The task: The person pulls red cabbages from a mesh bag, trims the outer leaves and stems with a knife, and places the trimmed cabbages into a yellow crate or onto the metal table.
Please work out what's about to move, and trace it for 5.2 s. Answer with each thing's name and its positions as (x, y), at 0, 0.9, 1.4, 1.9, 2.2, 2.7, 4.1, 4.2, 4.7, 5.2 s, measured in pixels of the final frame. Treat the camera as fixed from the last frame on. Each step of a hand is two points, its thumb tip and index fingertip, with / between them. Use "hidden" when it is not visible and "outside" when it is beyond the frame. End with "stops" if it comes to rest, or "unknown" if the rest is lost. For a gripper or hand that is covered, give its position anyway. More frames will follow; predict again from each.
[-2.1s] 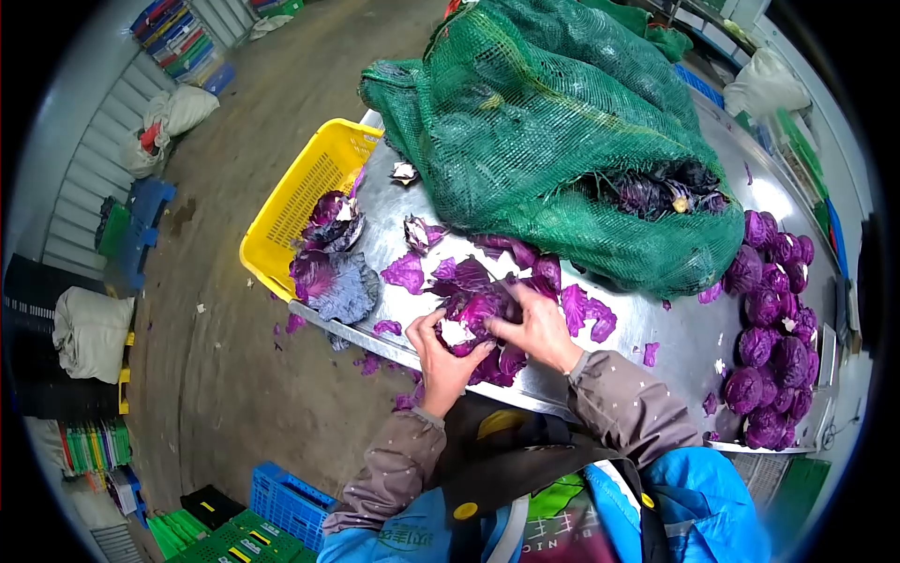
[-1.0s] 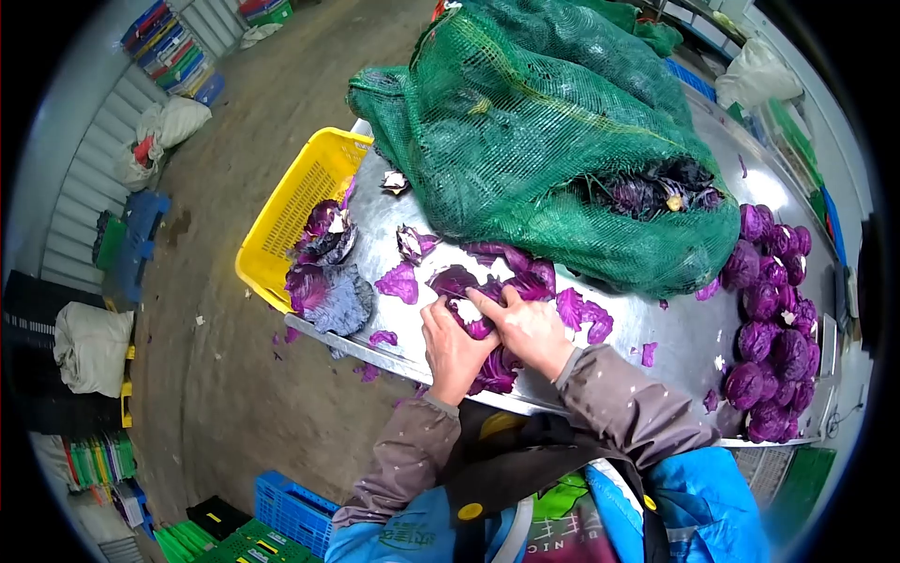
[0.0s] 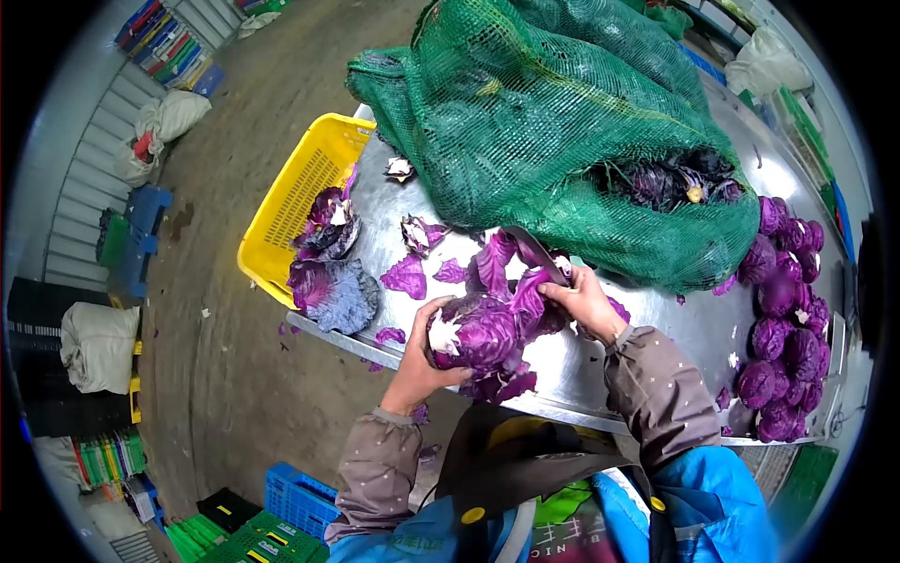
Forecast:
red cabbage: (472, 332) (486, 296) (495, 299) (481, 314) (476, 314) (477, 311) (470, 325) (470, 318) (463, 312) (493, 311)
curved knife: (540, 258) (496, 298) (514, 262) (495, 293) (475, 286) (483, 254) (519, 251) (524, 242) (587, 238) (552, 288)
left hand: (475, 368)/(446, 297) (504, 315)/(451, 273) (510, 322)/(470, 272) (498, 332)/(450, 291) (496, 333)/(445, 293) (495, 332)/(445, 287) (481, 333)/(464, 283) (475, 331)/(460, 281) (462, 325)/(433, 275) (513, 345)/(453, 275)
right hand: (537, 288)/(539, 281) (536, 306)/(530, 302) (530, 278)/(530, 269) (515, 314)/(501, 290) (500, 296)/(477, 278) (508, 279)/(490, 253) (522, 284)/(519, 265) (527, 276)/(524, 260) (570, 277)/(585, 244) (516, 354)/(525, 303)

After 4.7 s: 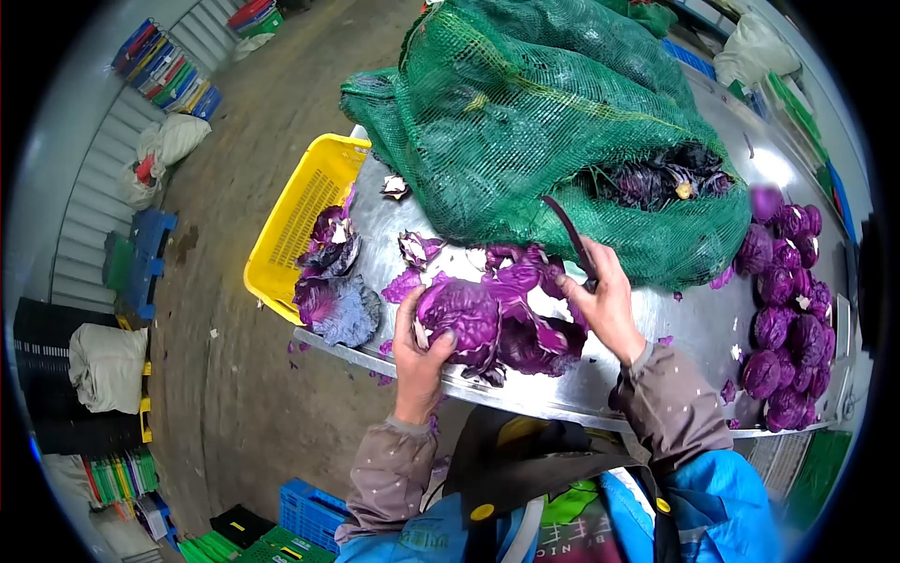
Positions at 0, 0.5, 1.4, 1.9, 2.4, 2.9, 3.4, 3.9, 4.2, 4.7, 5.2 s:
red cabbage: (457, 320) (485, 318) (470, 333) (448, 332) (453, 330) (453, 331) (473, 331) (458, 336) (457, 341) (458, 316) (598, 296)
curved knife: (574, 242) (541, 292) (507, 304) (578, 260) (538, 277) (545, 273) (535, 291) (491, 315) (552, 257) (470, 342) (658, 288)
left hand: (455, 331)/(428, 287) (505, 349)/(446, 285) (493, 354)/(440, 307) (458, 347)/(417, 309) (459, 343)/(419, 308) (444, 351)/(420, 311) (439, 359)/(441, 305) (479, 369)/(428, 305) (458, 375)/(430, 311) (414, 339)/(455, 309) (580, 313)/(568, 279)
right hand: (559, 281)/(573, 248) (510, 357)/(517, 308) (508, 341)/(520, 310) (554, 304)/(557, 300) (534, 318)/(535, 317) (522, 319)/(525, 310) (500, 358)/(499, 320) (505, 351)/(511, 317) (541, 301)/(544, 287) (480, 366)/(495, 339) (650, 324)/(639, 281)

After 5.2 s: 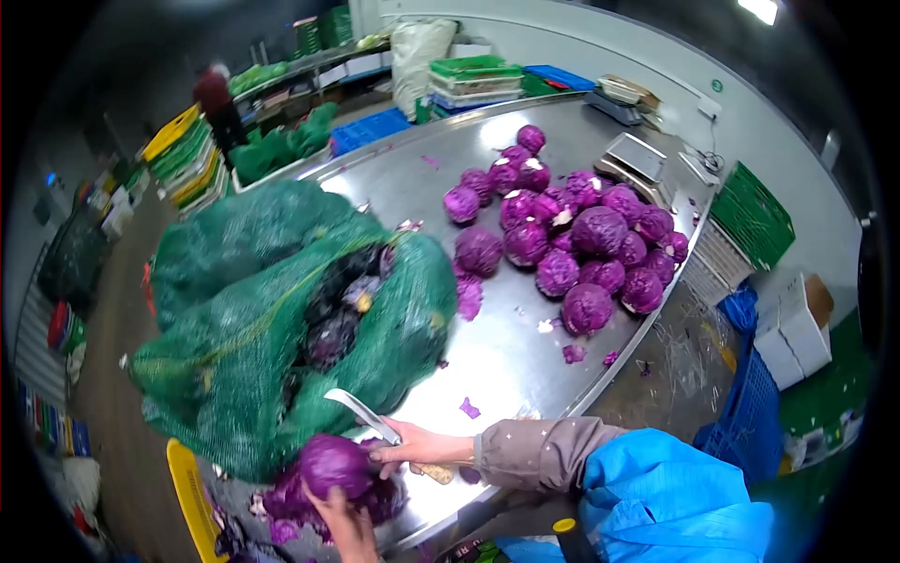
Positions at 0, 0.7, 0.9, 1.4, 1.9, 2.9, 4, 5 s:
red cabbage: (335, 467) (607, 160) (607, 160) (597, 177) (559, 161) hidden hidden hidden
curved knife: (371, 419) (617, 141) (618, 145) (590, 159) (567, 139) (303, 418) (339, 503) (339, 494)
red cabbage: (330, 342) (330, 342) (330, 342) (330, 342) (330, 342) (290, 427) (334, 504) (341, 525)
green mesh bag of cabbages: (295, 352) (295, 352) (295, 352) (295, 352) (295, 352) (265, 367) (275, 376) (275, 376)
bunch of loose cabbage leaves: (292, 493) (292, 493) (292, 493) (292, 493) (280, 508) (226, 526) stops
left hand: (330, 490)/(320, 467) (431, 418)/(415, 403) (441, 413)/(418, 403) (431, 416)/(410, 409) (334, 518)/(312, 508) (262, 439)/(248, 441) (349, 509)/(296, 514) (361, 535)/(304, 536)
right hand: (373, 458)/(365, 422) (603, 158)/(614, 148) (600, 158)/(611, 147) (598, 172)/(596, 153) (573, 152)/(570, 141) (277, 414)/(279, 409) (373, 493)/(359, 491) (363, 498)/(354, 487)

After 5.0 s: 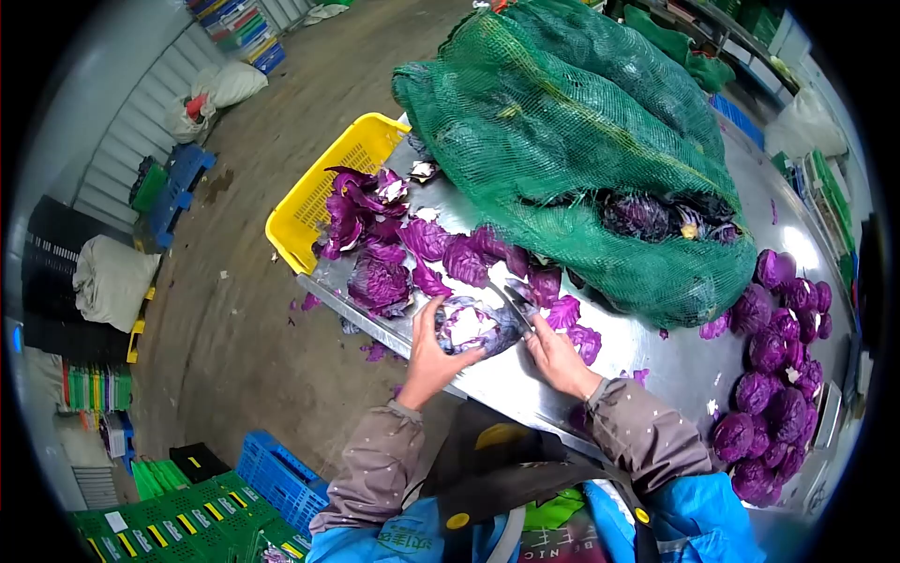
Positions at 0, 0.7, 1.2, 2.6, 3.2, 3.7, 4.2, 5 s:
curved knife: (513, 310) (503, 278) (558, 276) (497, 308) (529, 277) (574, 283) (500, 295) (493, 297)
red cabbage: (471, 327) (473, 330) (477, 327) (494, 328) (497, 333) (488, 336) (497, 326) (490, 327)
left hand: (478, 354)/(437, 298) (483, 356)/(453, 301) (491, 352)/(445, 299) (511, 342)/(470, 295) (503, 362)/(476, 303) (500, 356)/(464, 308) (514, 340)/(475, 298) (503, 350)/(463, 295)
right hand: (527, 337)/(529, 320) (508, 298)/(514, 281) (551, 305)/(563, 291) (517, 332)/(504, 304) (522, 309)/(535, 288) (569, 316)/(578, 295) (515, 316)/(506, 291) (518, 323)/(504, 299)

